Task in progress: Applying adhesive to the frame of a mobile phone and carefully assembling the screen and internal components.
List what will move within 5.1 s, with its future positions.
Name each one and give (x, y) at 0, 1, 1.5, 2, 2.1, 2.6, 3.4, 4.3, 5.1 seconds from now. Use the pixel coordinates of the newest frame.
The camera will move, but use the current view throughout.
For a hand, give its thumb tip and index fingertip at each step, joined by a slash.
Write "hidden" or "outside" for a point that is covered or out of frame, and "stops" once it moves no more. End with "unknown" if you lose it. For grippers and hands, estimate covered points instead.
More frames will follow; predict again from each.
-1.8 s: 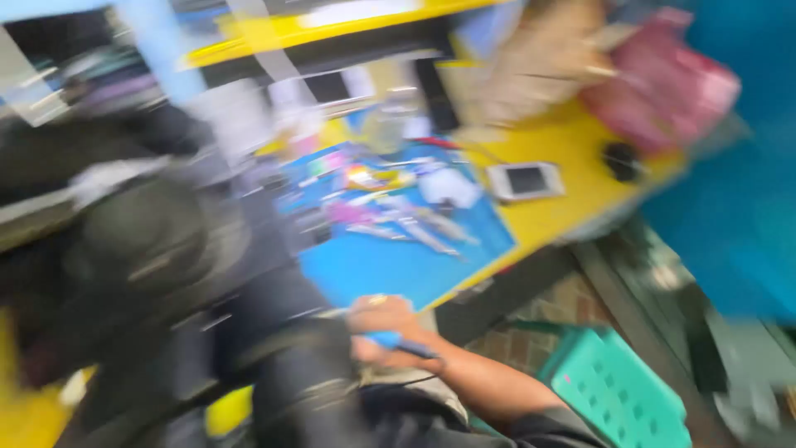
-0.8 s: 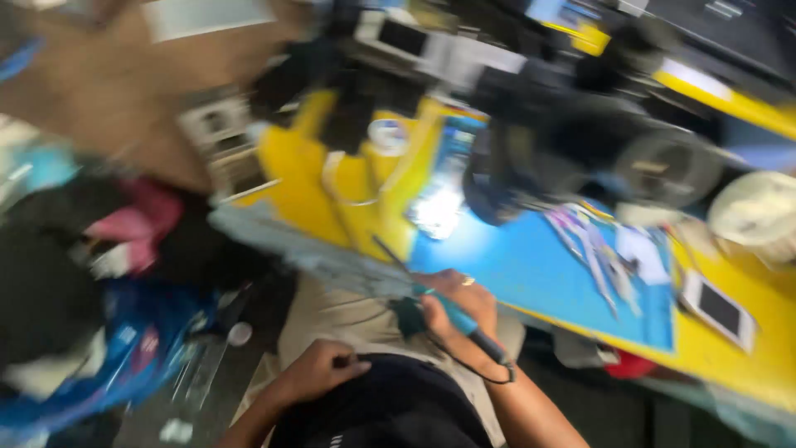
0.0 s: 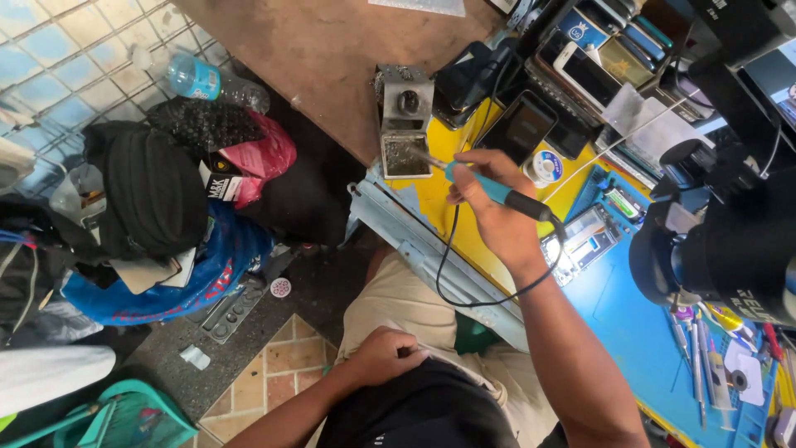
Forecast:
blue-handled soldering iron: (485, 187) (406, 91) (414, 93) (414, 93) (414, 93) (341, 75) (469, 60) stops
metal soldering iron stand: (404, 122) (404, 122) (404, 122) (404, 122) (404, 122) (343, 83) (367, 70) stops
black stereo microscope: (728, 243) (728, 243) (728, 243) (679, 117) (669, 83) (631, 34) (612, 44) hidden (550, 61)
metal tweezers: hidden (517, 222) (517, 222) (517, 222) (517, 222) (517, 222) (517, 222) (517, 222) (558, 209)
left hand: (427, 352)/(400, 360) (437, 342)/(406, 351) (488, 275)/(485, 263) (429, 140)/(342, 107) (424, 135)/(340, 101) (362, 132)/(293, 84) (640, 186)/(654, 139) unknown
right hand: (458, 169)/(456, 159) (398, 119)/(406, 80) outside (681, 235)/outside (625, 182)/(755, 110) (722, 206)/(728, 183) (653, 320)/(651, 314) (647, 317)/(641, 311) (653, 319)/(650, 310)

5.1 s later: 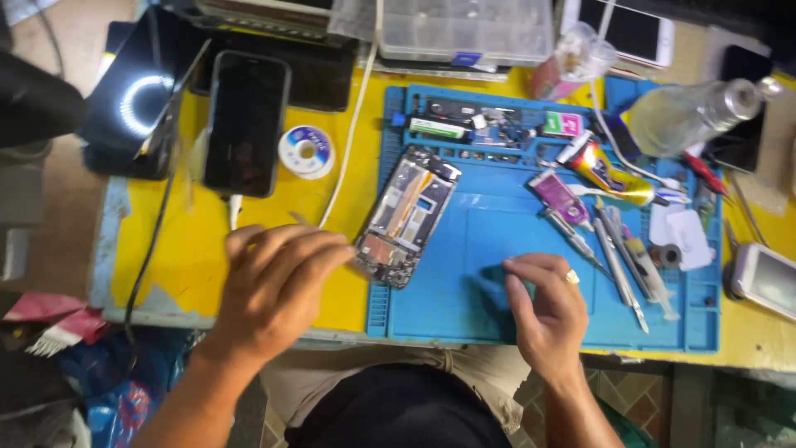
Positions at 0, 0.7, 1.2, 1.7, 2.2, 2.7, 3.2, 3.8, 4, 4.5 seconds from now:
black stereo microscope: (31, 100) outside outside hidden hidden hidden hidden hidden hidden hidden
opened phone frame: (407, 217) (407, 217) (407, 217) (407, 217) (407, 217) (442, 250) (470, 274) (457, 298) (456, 291) (454, 283)
metal tweezers: (311, 229) (520, 263) (525, 257) (527, 260) (530, 262) (571, 232) (565, 243) stops
left hand: (329, 250)/(349, 248) (17, 190)/outside outside unknown
right hand: (511, 279)/(505, 268) (503, 282)/(507, 261) (509, 278)/(514, 252) (514, 280)/(517, 256) (515, 280)/(520, 252) (578, 251)/(581, 232) (567, 283)/(571, 270) (485, 331)/(481, 306) (473, 335)/(471, 306) (474, 323)/(467, 313)

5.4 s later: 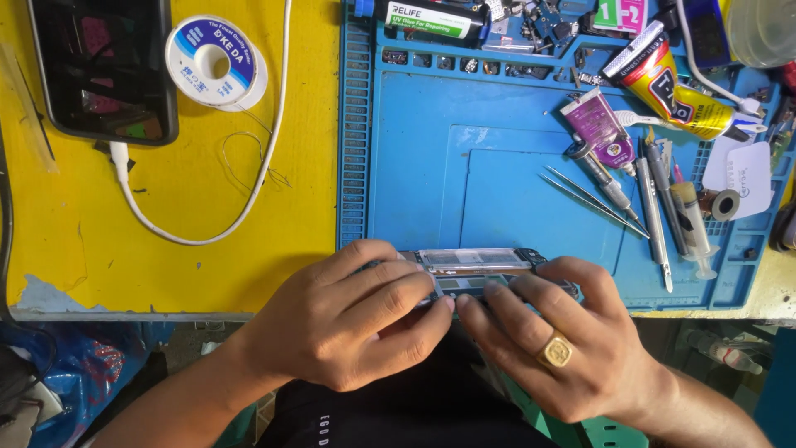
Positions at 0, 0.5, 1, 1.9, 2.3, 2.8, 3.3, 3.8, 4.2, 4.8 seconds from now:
opened phone frame: (466, 276) (474, 279) (493, 279) (532, 307) (532, 307) (532, 307) (532, 307) (492, 278) (495, 271) (483, 256)
yellow T-7000 glue tube: (668, 87) (668, 87) (668, 87) (646, 322) (629, 325) (660, 288) (674, 278) (634, 369) (622, 365) (594, 382)
small black glue cap: (736, 133) (736, 133) (736, 133) hidden hidden hidden (466, 158) (454, 166) stops
left hand: (443, 312)/(442, 310) (441, 309)/(457, 302) (441, 344)/(460, 324) (562, 335)/(536, 281) (551, 330)/(490, 288) (525, 229)/(498, 215) (472, 184)/(469, 161) (433, 312)/(452, 286) (462, 303)/(468, 295) (455, 300)/(460, 299)
right hand: (478, 318)/(463, 306) (503, 317)/(492, 300) (649, 231)/(639, 221) (594, 308)/(609, 281) (586, 310)/(595, 283) (629, 275)/(628, 246) (660, 264)/(652, 239) (602, 366)/(620, 331) (586, 358)/(606, 323) (550, 367)/(571, 342)

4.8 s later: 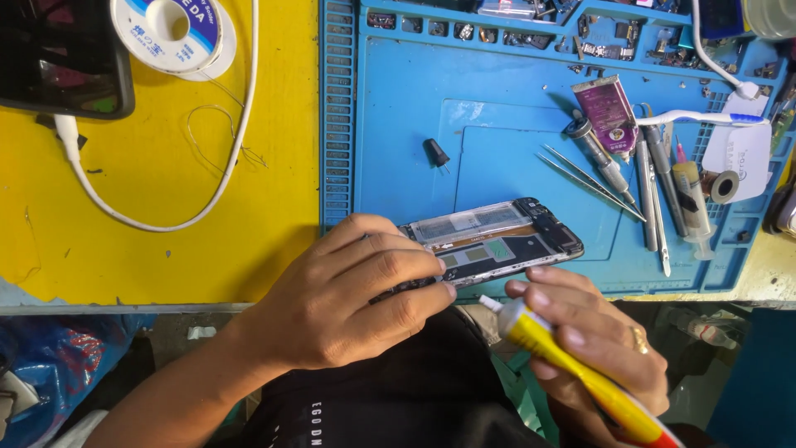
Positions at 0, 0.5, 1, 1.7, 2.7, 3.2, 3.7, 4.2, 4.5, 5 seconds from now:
opened phone frame: (473, 249) (459, 247) (458, 248) (451, 261) (455, 254) stops
yellow T-7000 glue tube: (587, 377) (549, 369) (546, 368) (679, 317) (384, 254) (389, 266) (412, 301) (417, 314) (424, 313) (416, 310)
small black glue cap: (435, 152) (435, 152) (435, 152) (435, 152) (435, 152) (473, 154) (526, 298) (514, 297) (523, 306) (514, 305)
left hand: (442, 292)/(448, 292) (438, 296)/(442, 292) (434, 294)/(438, 292) (430, 318)/(430, 322) (409, 254)/(397, 222) (408, 260)/(411, 233) (416, 291)/(436, 268) (441, 306)/(442, 281) (442, 300)/(455, 281) (418, 296)/(453, 284)
right hand: (540, 359)/(564, 335) (510, 364)/(537, 330) (509, 360)/(534, 328) (649, 309)/(652, 272) (451, 169)/(435, 126) (471, 166)/(470, 141) (531, 306)/(533, 275) (521, 305)/(523, 279) (535, 312)/(533, 282) (523, 318)/(519, 295)

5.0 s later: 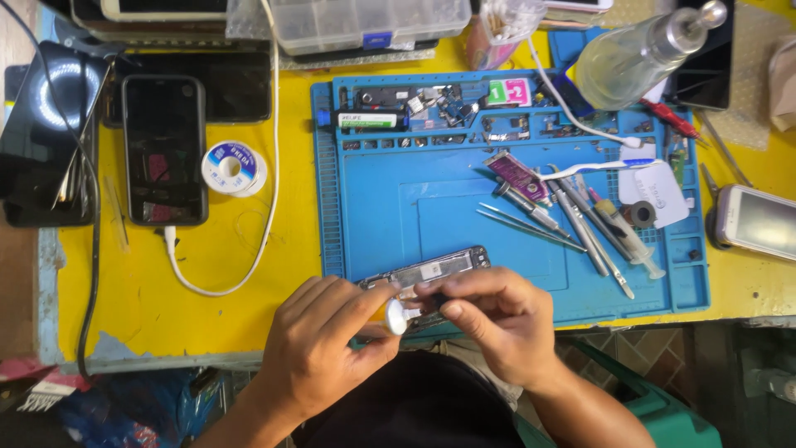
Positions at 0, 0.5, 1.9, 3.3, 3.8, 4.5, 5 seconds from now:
opened phone frame: (425, 284) (425, 284) (424, 293) (421, 271) stops
metal tweezers: (532, 228) (532, 228) (598, 275) (502, 339) stops
yellow T-7000 glue tube: (379, 319) (390, 333) (519, 129) stops
left hand: (378, 308)/(394, 290) (416, 329)/(418, 308) (393, 349)/(405, 294) (387, 296)/(396, 290) (384, 297)/(394, 293) (394, 301)/(397, 297) (393, 297)/(399, 296)
right hand: (450, 312)/(445, 296) (437, 330)/(442, 321) (589, 277)/(597, 271) (468, 330)/(478, 324) (462, 330)/(474, 322) stops

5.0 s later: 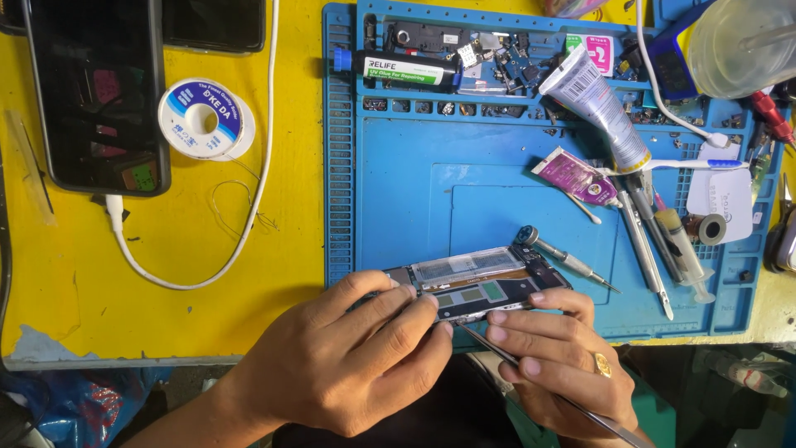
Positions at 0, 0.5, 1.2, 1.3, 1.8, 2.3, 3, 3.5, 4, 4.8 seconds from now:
opened phone frame: (468, 287) (470, 287) (469, 287) (469, 287) (471, 285) (468, 280) (481, 278) (488, 293) (485, 314) (490, 319)
metal tweezers: (550, 386) (553, 386) (551, 385) (552, 385) (553, 381) (570, 376) (576, 371) (693, 333) (632, 305) (625, 357)
left hand: (435, 341)/(439, 334) (437, 338)/(434, 336) (437, 337)/(432, 335) (438, 337)/(432, 335) (433, 333)/(434, 328) (435, 320)/(435, 314) (457, 300)/(449, 310) (458, 312)/(453, 307) (460, 317)/(455, 323) (460, 318)/(454, 331)
right hand: (503, 365)/(526, 367) (504, 365)/(527, 368) (506, 369)/(525, 370) (507, 367)/(526, 370) (507, 361)/(525, 364) (509, 348)/(528, 351) (508, 338)/(529, 342) (659, 311)/(668, 301) (619, 300)/(609, 283) (595, 315)/(608, 319)

